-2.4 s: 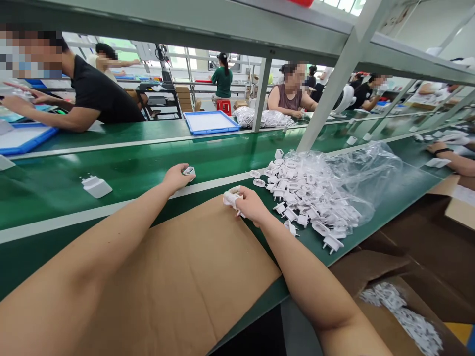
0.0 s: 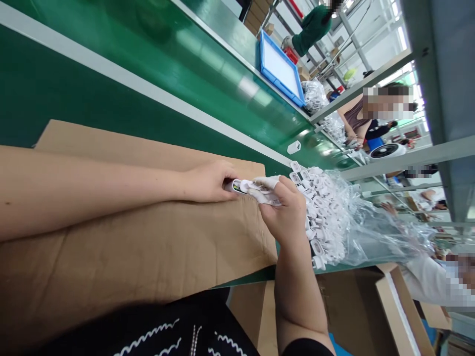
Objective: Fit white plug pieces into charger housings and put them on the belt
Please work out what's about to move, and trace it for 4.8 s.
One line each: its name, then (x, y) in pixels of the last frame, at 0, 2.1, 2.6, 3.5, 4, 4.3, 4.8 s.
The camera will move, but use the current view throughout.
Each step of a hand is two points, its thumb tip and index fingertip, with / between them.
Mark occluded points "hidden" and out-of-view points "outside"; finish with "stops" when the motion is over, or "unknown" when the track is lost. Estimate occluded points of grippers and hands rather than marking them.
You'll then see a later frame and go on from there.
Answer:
white charger housing: (240, 186) (258, 195) (239, 184) (244, 192) (244, 183) (244, 178) (242, 192)
handful of white plug pieces: (264, 194) hidden (264, 197) (258, 200) (274, 198) (265, 196) (257, 201)
left hand: (240, 196)/(233, 194) (260, 207)/(254, 189) (251, 192)/(251, 187) (246, 200)/(263, 180) unknown

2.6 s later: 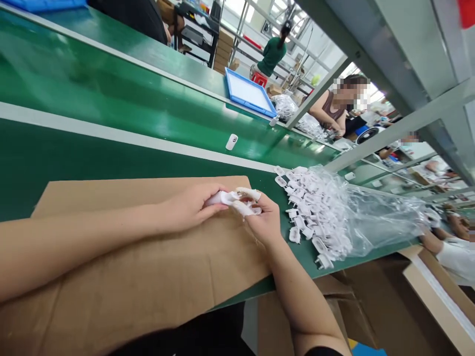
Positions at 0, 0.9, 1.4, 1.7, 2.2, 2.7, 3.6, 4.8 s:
white charger housing: (217, 200) (222, 207) (228, 201) (233, 198) (223, 207) (231, 196) (63, 104) (63, 104)
white charger housing: (232, 141) (232, 141) (232, 141) (232, 141) (232, 141) (232, 141) hidden (218, 200)
handful of white plug pieces: (244, 207) (240, 210) (256, 205) (245, 205) (238, 212) (253, 203) (251, 202) (234, 202)
left hand: (229, 205)/(231, 200) (226, 213)/(240, 191) unknown
right hand: (235, 203)/(237, 190) (230, 209)/(227, 204) (251, 192)/(250, 186) (234, 204)/(238, 187) (227, 211)/(228, 201) (247, 193)/(246, 184) (250, 184)/(245, 181) (234, 200)/(225, 189)

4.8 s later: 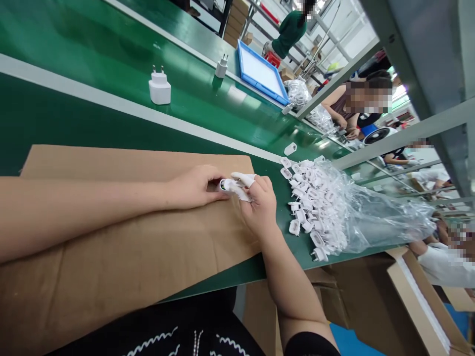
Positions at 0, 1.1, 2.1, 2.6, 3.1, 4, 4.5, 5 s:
white charger housing: (225, 185) (184, 178) (228, 196) (237, 131) hidden hidden hidden hidden
white charger housing: (290, 148) (290, 148) (290, 148) (290, 148) (290, 148) (234, 182) (227, 183) (228, 182)
handful of white plug pieces: (240, 189) (234, 186) (236, 188) (251, 189) (242, 189) (251, 181) (240, 185) (239, 184)
left hand: (233, 196)/(229, 191) (229, 194)/(221, 193) (230, 196)/(221, 189) (220, 138)/(213, 127) (242, 126)/(233, 100) (235, 195)/(234, 181) (236, 193)/(232, 189) (237, 193)/(231, 189)
right hand: (240, 187)/(232, 175) (239, 187)/(231, 192) (241, 190)/(234, 190) (244, 185)/(255, 163) (242, 193)/(239, 176) (249, 181)/(249, 172) (247, 189)/(236, 184) (247, 188)/(238, 188)

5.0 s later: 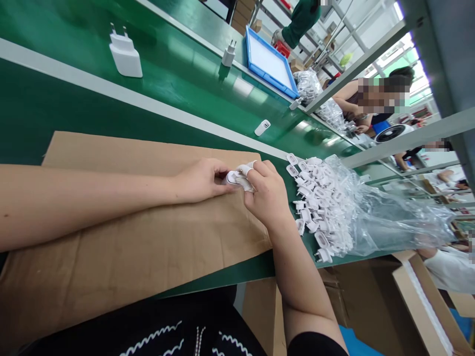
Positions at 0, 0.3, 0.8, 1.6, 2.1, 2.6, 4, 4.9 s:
white charger housing: (232, 178) (231, 177) (234, 180) (216, 108) (196, 93) (174, 76) stops
white charger housing: (262, 127) (262, 127) (262, 127) (262, 127) (262, 127) (237, 130) (230, 173) (230, 175)
handful of white plug pieces: hidden hidden hidden (289, 173) (298, 178) (266, 179) (262, 188) (256, 183)
left hand: (241, 189)/(234, 185) (239, 188)/(239, 180) (237, 188)/(231, 169) (221, 122)/(212, 115) (224, 95)/(210, 73) (232, 139)/(229, 130) (227, 187)/(230, 173) (230, 187)/(237, 169)
right hand: (251, 184)/(242, 184) (249, 184)/(244, 186) (250, 185)/(245, 190) (289, 172)/(293, 166) (298, 180)/(297, 175) (269, 177)/(266, 173) (259, 185)/(260, 175) (253, 184)/(253, 178)

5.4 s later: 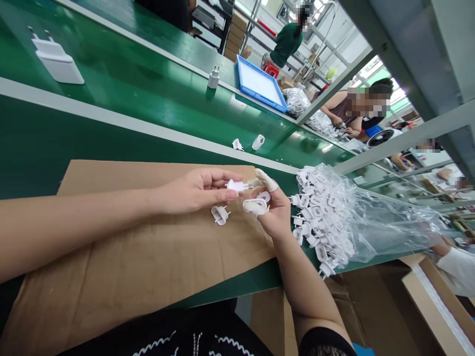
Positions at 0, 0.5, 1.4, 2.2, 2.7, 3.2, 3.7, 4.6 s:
white charger housing: (223, 190) (217, 189) (215, 194) (230, 194) (230, 132) (213, 134) stops
white charger housing: (258, 142) (258, 142) (258, 142) (258, 142) (235, 152) (215, 159) (215, 180) (215, 180)
handful of white plug pieces: (258, 204) (247, 193) (234, 189) (249, 189) (261, 189) (255, 185) (254, 191) (247, 193)
white two-pin plug piece: (237, 144) (237, 144) (237, 144) (237, 144) (237, 144) (237, 144) (143, 117) (157, 165)
left hand: (240, 198)/(248, 186) (228, 201)/(223, 189) (227, 197)/(225, 191) (229, 188)/(217, 187) (226, 134)/(218, 116) (217, 164)/(215, 155) (151, 114)/(146, 113) (183, 174)/(184, 158)
right hand: (242, 204)/(246, 185) (244, 190)/(239, 185) (237, 192)/(238, 200) (245, 183)/(244, 177) (258, 187)/(255, 177) (251, 193)/(250, 173) (251, 185)/(250, 180) (242, 190)/(239, 177)

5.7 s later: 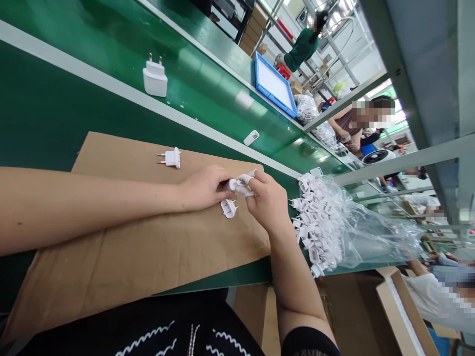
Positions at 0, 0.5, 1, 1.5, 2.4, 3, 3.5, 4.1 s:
white charger housing: (233, 185) (233, 185) (240, 171) (210, 103) (159, 87) stops
white charger housing: (252, 137) (252, 137) (252, 137) (252, 137) (239, 189) stops
handful of white plug pieces: (244, 184) (244, 182) (261, 197) (249, 204) (266, 195) (249, 190) (247, 191) (256, 193)
white two-pin plug piece: (229, 208) (229, 208) (229, 208) (231, 194) (251, 182) (240, 187) stops
left hand: (237, 194)/(232, 191) (236, 194)/(229, 191) (236, 179)/(230, 177) (217, 111)/(199, 92) (239, 200)/(239, 186) (241, 198)/(234, 193) (241, 199)/(235, 188) (238, 200)/(228, 195)
right hand: (251, 188)/(243, 189) (253, 185)/(248, 191) (249, 191)/(248, 176) (245, 208)/(234, 201) (252, 190)/(251, 177) (250, 191)/(244, 192) (251, 191)/(243, 189) (251, 190)/(243, 185)

